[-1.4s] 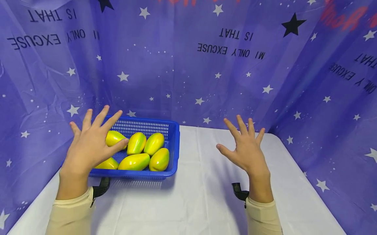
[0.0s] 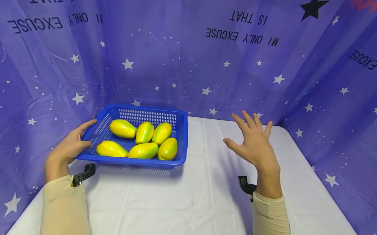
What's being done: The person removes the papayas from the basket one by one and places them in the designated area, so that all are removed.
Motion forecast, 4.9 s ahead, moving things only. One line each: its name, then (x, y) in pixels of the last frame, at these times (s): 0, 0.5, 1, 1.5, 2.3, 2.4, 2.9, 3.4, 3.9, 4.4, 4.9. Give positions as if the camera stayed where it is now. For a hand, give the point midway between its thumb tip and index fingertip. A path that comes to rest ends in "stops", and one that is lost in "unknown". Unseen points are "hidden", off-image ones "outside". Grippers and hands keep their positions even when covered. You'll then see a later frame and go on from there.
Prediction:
blue plastic basket: (136, 137) (143, 137) (144, 138) (143, 138) stops
yellow-green papaya: (123, 129) (123, 129) (123, 129) (123, 129) (123, 129) (123, 129) (123, 129) (120, 128) (121, 128) (121, 125) (128, 119)
left hand: (91, 132) (98, 132) stops

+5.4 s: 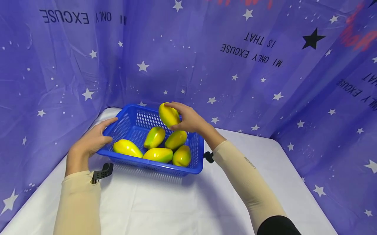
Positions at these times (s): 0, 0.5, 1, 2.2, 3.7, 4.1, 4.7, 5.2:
yellow-green papaya: (169, 116) (188, 117) (207, 120) (218, 138) (224, 129) stops
right hand: (166, 116) (186, 117) (204, 121) (213, 137) (187, 117) (175, 127) (178, 127) (173, 133)

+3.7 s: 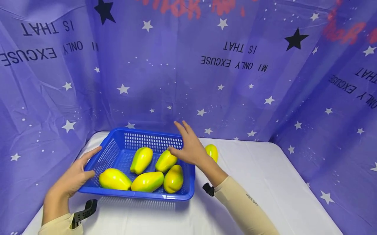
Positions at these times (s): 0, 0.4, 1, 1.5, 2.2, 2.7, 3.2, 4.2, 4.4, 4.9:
yellow-green papaya: (166, 161) (166, 161) (166, 161) (165, 161) (150, 160) (142, 155) (145, 149) (185, 134) (198, 133) (224, 138)
right hand: (171, 135) (160, 146) (164, 147) (159, 153) (143, 162) (138, 163) (142, 156) (182, 141) (197, 140) (224, 145)

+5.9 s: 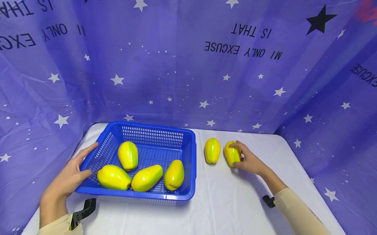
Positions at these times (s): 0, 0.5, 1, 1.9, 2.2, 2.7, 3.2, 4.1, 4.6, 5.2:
yellow-green papaya: (128, 155) (128, 155) (128, 155) (128, 155) (128, 155) (128, 155) (128, 155) (123, 157) (125, 156) (139, 147)
right hand: (231, 156) (230, 155) (236, 145) (187, 131) (161, 131) (128, 138) (118, 150) (118, 160) (120, 158) (132, 149)

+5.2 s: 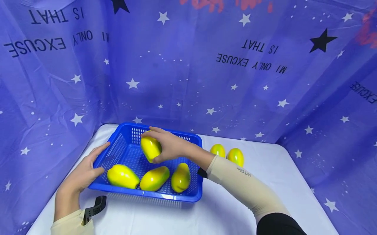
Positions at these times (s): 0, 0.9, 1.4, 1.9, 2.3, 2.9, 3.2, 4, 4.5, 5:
yellow-green papaya: (151, 148) (195, 136) (220, 138) (241, 140) (254, 147) (257, 156) (256, 160) (253, 164) (249, 163) (249, 163)
right hand: (144, 150) (191, 138) (216, 139) (239, 142) (252, 148) (255, 156) (253, 161) (252, 163) (251, 151) (229, 143)

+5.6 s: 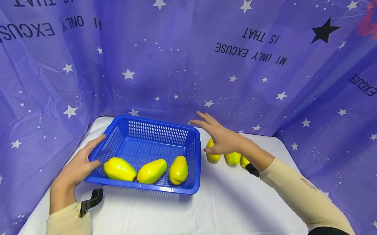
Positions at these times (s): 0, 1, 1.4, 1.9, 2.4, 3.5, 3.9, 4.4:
yellow-green papaya: (120, 170) (120, 170) (120, 170) (120, 170) (118, 170) (124, 155) (147, 147) (186, 146)
right hand: (197, 137) (143, 162) (125, 171) (117, 177) (113, 176) (120, 162) (142, 154) (184, 153)

